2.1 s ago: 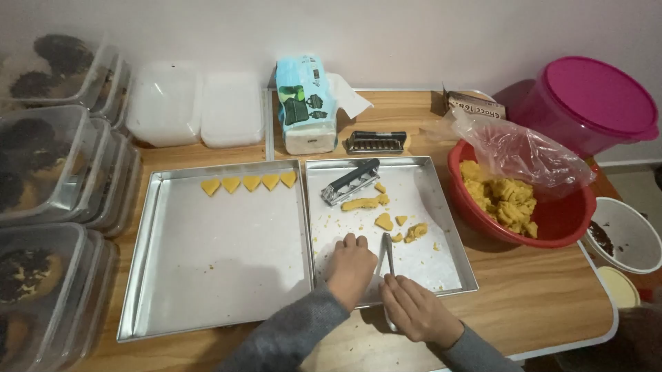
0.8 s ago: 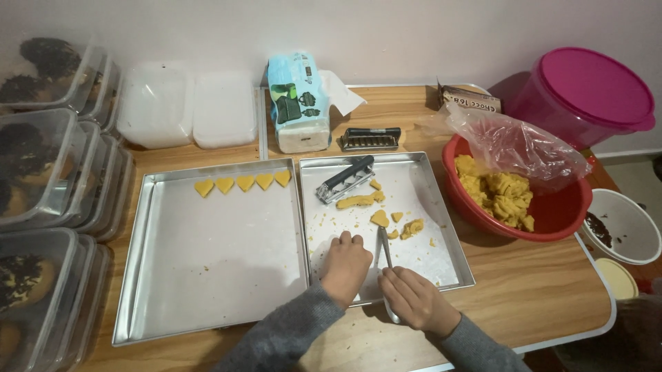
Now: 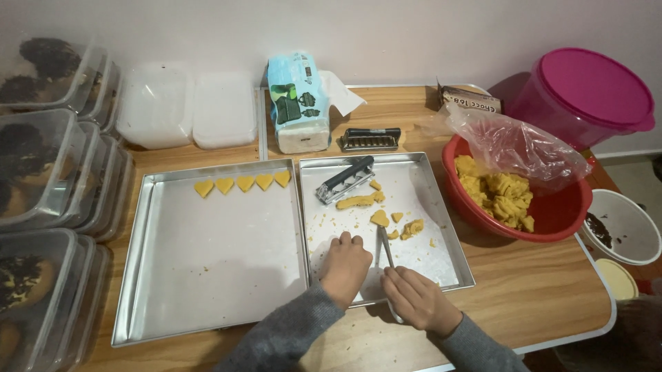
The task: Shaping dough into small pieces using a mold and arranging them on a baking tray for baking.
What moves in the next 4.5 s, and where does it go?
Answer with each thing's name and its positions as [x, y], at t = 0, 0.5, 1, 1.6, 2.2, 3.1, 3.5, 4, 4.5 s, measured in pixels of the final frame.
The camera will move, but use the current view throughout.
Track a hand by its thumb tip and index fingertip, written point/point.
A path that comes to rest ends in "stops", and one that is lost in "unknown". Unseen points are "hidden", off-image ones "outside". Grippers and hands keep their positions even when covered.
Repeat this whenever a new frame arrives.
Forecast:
metal spoon: [391, 270] [392, 271] [397, 266] [398, 267] [397, 262] [403, 271] [417, 274] [425, 262] [443, 255]
heart-shaped yellow dough piece: [380, 218] [380, 218] [380, 218] [380, 218] [380, 218] hidden hidden hidden [362, 226]
left hand: [352, 265]/[355, 263] [351, 265]/[354, 265] [350, 263]/[356, 265] [351, 263]/[355, 267] [350, 263]/[355, 266] [368, 220]/[380, 215] [374, 215]/[384, 214] [390, 207]/[395, 206] [368, 230]/[367, 216]
right hand: [389, 290]/[383, 279] [387, 291]/[385, 281] [373, 304]/[388, 276] [390, 285]/[390, 276] [376, 299]/[390, 271] [400, 294]/[397, 284] [410, 289]/[412, 289] [424, 277]/[420, 268] [447, 278]/[443, 266]

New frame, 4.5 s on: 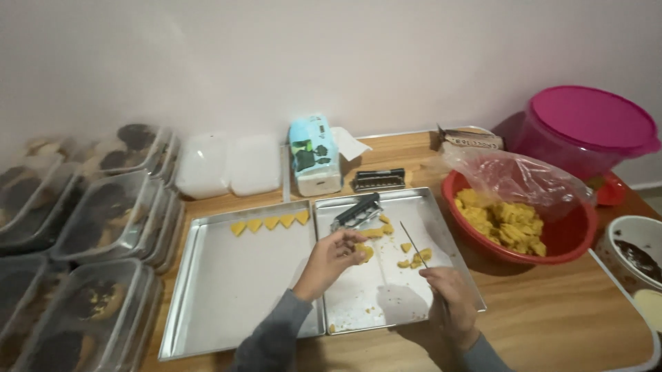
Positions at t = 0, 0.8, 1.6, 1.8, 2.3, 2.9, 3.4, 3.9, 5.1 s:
metal spoon: [428, 270] [372, 245] [365, 258] [367, 256] [381, 260] [381, 264] [379, 264] [379, 266] [400, 250]
heart-shaped yellow dough piece: [363, 251] [336, 254] [339, 253] [338, 251] [352, 264] [351, 263] [345, 258] stops
left hand: [366, 253]/[365, 241] [343, 262]/[338, 245] [333, 249]/[343, 245] [339, 251]/[344, 245] [355, 269]/[345, 241] [352, 268]/[348, 257] [348, 261]/[341, 254] [347, 260]/[340, 252] [347, 261]/[338, 245]
right hand: [434, 290]/[429, 280] [368, 255]/[345, 252] [364, 264]/[345, 253] [364, 262]/[345, 250] [383, 256]/[360, 253] [380, 258]/[360, 255] [382, 261]/[358, 252] [382, 262]/[361, 261] [423, 237]/[414, 239]

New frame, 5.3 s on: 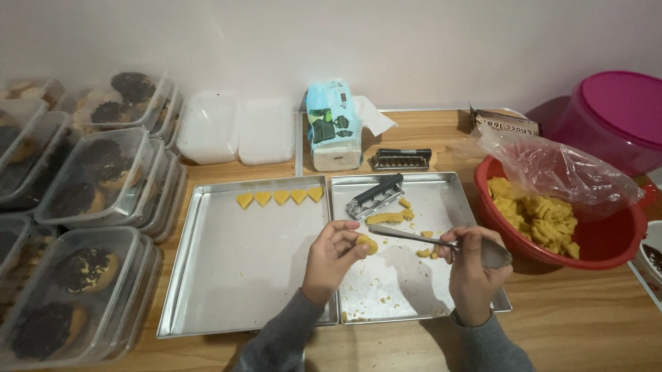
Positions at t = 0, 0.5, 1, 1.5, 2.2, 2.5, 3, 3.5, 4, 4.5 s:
metal spoon: [441, 243] [429, 235] [404, 231] [406, 231] [411, 229] [405, 217] [391, 220] stops
heart-shaped yellow dough piece: [367, 245] [357, 235] [343, 228] [343, 230] [338, 228] [332, 224] stops
left hand: [368, 247]/[358, 229] [361, 242]/[347, 223] [344, 233]/[328, 214] [346, 236]/[331, 214] [341, 233]/[330, 214] [334, 230]/[322, 210] [331, 232]/[320, 210] stops
right hand: [469, 231]/[460, 233] [452, 233]/[443, 227] [424, 221]/[418, 219] [429, 222]/[421, 220] [434, 221]/[426, 219] [422, 210]/[422, 206] [400, 211]/[401, 207] [405, 209]/[403, 206] stops

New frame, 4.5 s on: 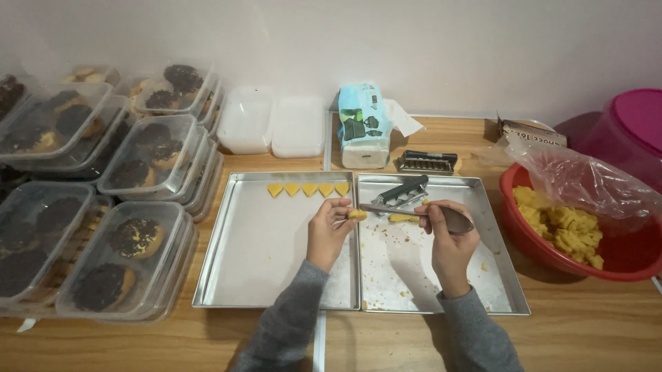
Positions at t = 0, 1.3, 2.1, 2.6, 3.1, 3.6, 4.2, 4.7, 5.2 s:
metal spoon: [419, 214] [409, 227] [421, 223] [426, 221] [423, 225] stops
heart-shaped yellow dough piece: [357, 215] [354, 215] [359, 221] [363, 220] [366, 223] stops
left hand: [355, 222]/[347, 202] [356, 212]/[353, 204] [363, 219]/[355, 204] [364, 225]/[353, 202] [367, 228]/[353, 200] [368, 230]/[355, 201] [369, 230]/[358, 203] stops
right hand: [433, 205]/[431, 203] [418, 229]/[419, 224] [438, 218]/[437, 214] [443, 215]/[443, 212] [437, 217]/[438, 215] stops

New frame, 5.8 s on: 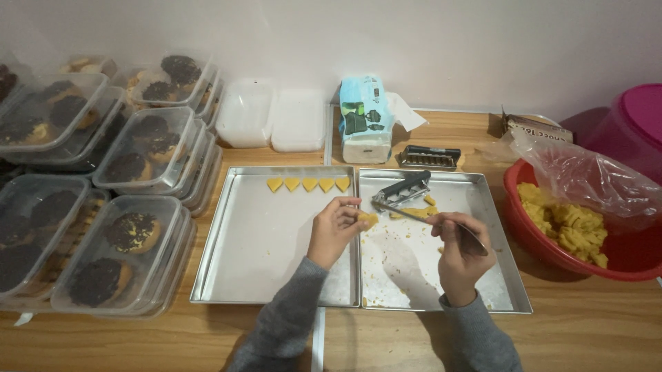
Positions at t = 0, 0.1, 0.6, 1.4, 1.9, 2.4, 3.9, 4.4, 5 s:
metal spoon: [431, 222] [436, 220] [438, 221] [432, 228] [441, 226] [416, 234] [454, 223] [456, 218] [453, 216]
heart-shaped yellow dough piece: [368, 219] [367, 218] [365, 215] [364, 217] [364, 216] [363, 217] [364, 212] [289, 191] [260, 185]
left hand: [371, 225]/[360, 202] [369, 220]/[361, 204] [365, 212]/[360, 200] [369, 224]/[357, 202] [363, 212]/[359, 204] [363, 216]/[355, 205] [364, 221]/[351, 196] [287, 193]/[283, 185] [254, 181]/[254, 179]
right hand: [448, 217]/[448, 216] [453, 216]/[453, 215] [456, 214]/[454, 212] [449, 212]/[448, 207] [463, 212]/[461, 206] [424, 226]/[423, 222] [476, 205]/[472, 205] [476, 203]/[474, 200] [471, 197]/[470, 196]

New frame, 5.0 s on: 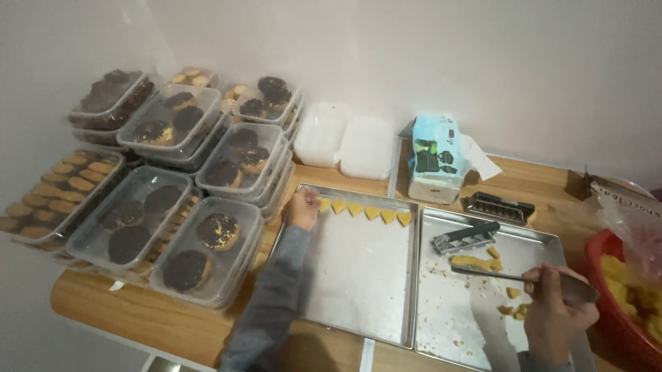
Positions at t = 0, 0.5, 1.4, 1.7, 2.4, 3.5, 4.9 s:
left hand: [318, 200]/[318, 198] [315, 200]/[317, 199] [292, 196]/[311, 184] [293, 195]/[314, 185] [316, 204]/[320, 198] [397, 231]/[396, 215] [400, 231]/[402, 214]

